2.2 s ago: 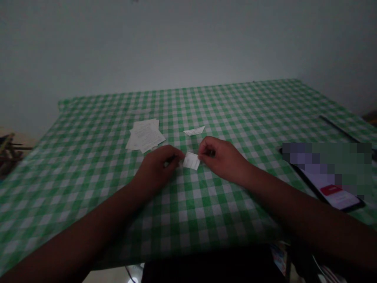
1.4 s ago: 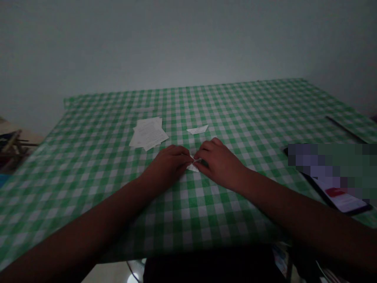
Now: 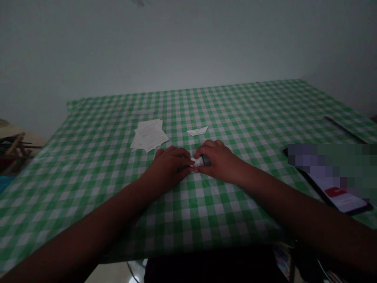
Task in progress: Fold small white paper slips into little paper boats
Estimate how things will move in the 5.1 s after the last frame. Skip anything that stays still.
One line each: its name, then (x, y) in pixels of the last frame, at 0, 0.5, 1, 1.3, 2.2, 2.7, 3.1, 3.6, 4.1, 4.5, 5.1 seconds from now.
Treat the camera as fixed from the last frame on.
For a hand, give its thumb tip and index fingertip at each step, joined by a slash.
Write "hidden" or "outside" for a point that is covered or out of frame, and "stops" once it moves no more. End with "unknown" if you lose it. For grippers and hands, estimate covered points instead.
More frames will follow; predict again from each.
small folded white paper slip: (196, 163) (197, 164) (194, 170) (197, 170) (194, 169) (195, 168) (195, 168) (195, 168) (193, 167) (192, 167) (192, 165)
left hand: (190, 170)/(195, 165) (190, 170)/(195, 166) (184, 171)/(194, 172) (192, 177)/(197, 173) (184, 174)/(193, 173) (191, 176)/(192, 174) (192, 174)/(193, 173) (195, 175)/(192, 173) (187, 171)/(191, 170) (184, 169)/(190, 169) (184, 167)/(181, 168)
right hand: (196, 170)/(195, 160) (209, 157)/(201, 158) (205, 157)/(214, 165) (202, 159)/(211, 167) (204, 170)/(204, 176) (209, 167)/(216, 172) (206, 167)/(216, 172) (204, 171)/(199, 168) (197, 168)/(197, 168) (196, 168)/(197, 168) (197, 165)/(200, 166)

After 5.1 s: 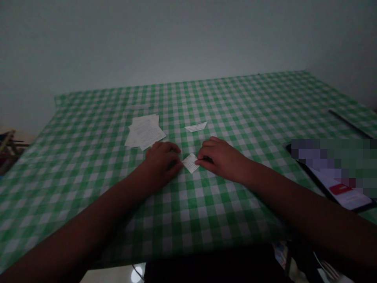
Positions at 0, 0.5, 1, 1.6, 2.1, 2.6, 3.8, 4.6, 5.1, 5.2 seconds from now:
left hand: (182, 165)/(179, 166) (186, 161)/(186, 155) (187, 163)/(185, 161) (190, 164)/(186, 160) (190, 163)/(187, 161) (189, 164)/(188, 164) (186, 158)/(186, 157) (183, 157)/(182, 153) (187, 161)/(186, 163) (186, 161)/(185, 163)
right hand: (196, 163)/(200, 164) (194, 160)/(194, 159) (193, 157)/(197, 157) (191, 160)/(200, 156) (190, 160)/(190, 155) (190, 160)/(190, 158) (194, 151)/(194, 153) (194, 151)/(194, 154) (190, 159)/(190, 158) (190, 159)/(189, 157)

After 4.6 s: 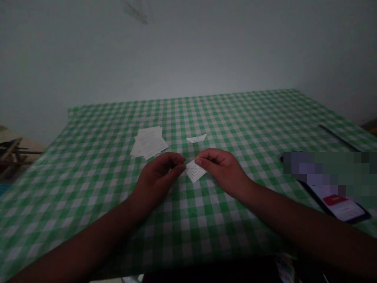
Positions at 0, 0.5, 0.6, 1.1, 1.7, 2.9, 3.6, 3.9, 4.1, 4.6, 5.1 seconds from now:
small folded white paper slip: (195, 171) (194, 174) (193, 174) (192, 178) (187, 171) (188, 170) (190, 169) (189, 171) stops
left hand: (185, 166)/(184, 162) (189, 170)/(188, 171) (189, 170)/(187, 171) (190, 170)/(188, 173) (181, 165)/(179, 168) (181, 165)/(179, 168) (181, 169)/(180, 170) (181, 166)/(180, 168) (181, 166)/(181, 168) (182, 165)/(183, 169) (182, 168)/(182, 171)
right hand: (195, 161)/(196, 164) (192, 168)/(191, 167) (192, 168)/(191, 166) (192, 173)/(191, 176) (193, 173)/(194, 165) (196, 171)/(203, 165) (196, 167)/(197, 165) (195, 168)/(197, 167) (195, 168)/(197, 168) (195, 167)/(200, 170) (194, 174)/(194, 168)

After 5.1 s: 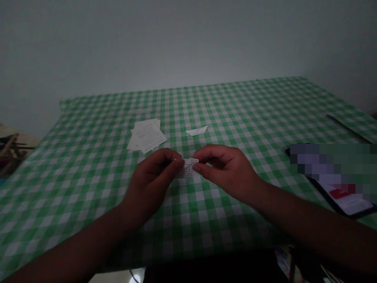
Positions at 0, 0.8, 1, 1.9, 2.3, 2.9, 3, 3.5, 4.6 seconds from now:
left hand: (180, 162)/(180, 166) (186, 166)/(184, 169) (186, 166)/(184, 169) (186, 167)/(185, 169) (187, 163)/(186, 168) (188, 165)/(186, 167) (187, 165)/(186, 163) (186, 167)/(187, 167) (179, 171)/(188, 168)
right hand: (192, 169)/(192, 162) (191, 167)/(194, 166) (191, 167)/(194, 166) (191, 167)/(193, 167) (193, 164)/(194, 168) (197, 167)/(195, 165) (200, 165)/(197, 166) (202, 172)/(202, 178) (196, 178)/(187, 175)

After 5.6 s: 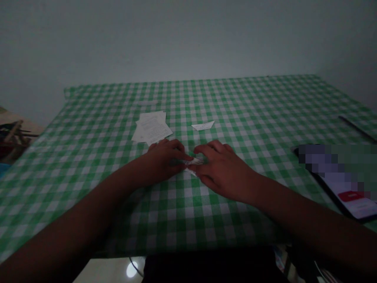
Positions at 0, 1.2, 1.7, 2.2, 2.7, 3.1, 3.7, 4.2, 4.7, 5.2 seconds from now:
small folded white paper slip: (194, 166) (196, 163) stops
left hand: (184, 167)/(193, 162) (187, 165)/(195, 159) (184, 168)/(197, 162) (172, 172)/(186, 171) (182, 175)/(200, 166) (181, 176)/(200, 167) (181, 176)/(201, 166) (180, 176)/(200, 167) (178, 169)/(197, 164) (176, 166)/(184, 171)
right hand: (200, 172)/(190, 168) (211, 161)/(202, 160) (217, 162)/(201, 159) (218, 161)/(202, 159) (223, 149)/(211, 149) (217, 158)/(206, 158) (220, 158)/(210, 154) (219, 161)/(211, 159) (217, 165)/(203, 160) (217, 164)/(205, 160)

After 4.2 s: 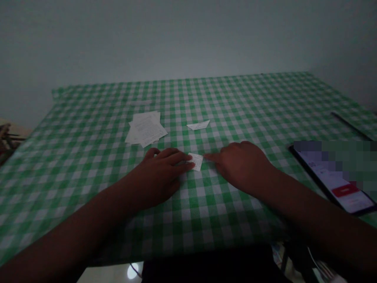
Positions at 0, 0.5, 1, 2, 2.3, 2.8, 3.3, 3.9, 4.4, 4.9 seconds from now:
left hand: (176, 178)/(196, 167) (173, 171)/(192, 164) (172, 168)/(179, 172) (188, 163)/(192, 161) (186, 156)/(185, 161) (185, 155)/(182, 155) (187, 165)/(192, 165) (181, 167)/(191, 168) (189, 169)/(193, 169) (187, 164)/(189, 166)
right hand: (215, 161)/(207, 159) (213, 166)/(199, 160) (213, 164)/(201, 160) (212, 150)/(217, 159) (211, 152)/(220, 161) (198, 169)/(190, 168) (203, 167)/(198, 166) (202, 167)/(198, 164) (197, 178)/(195, 167) (196, 167)/(197, 166)

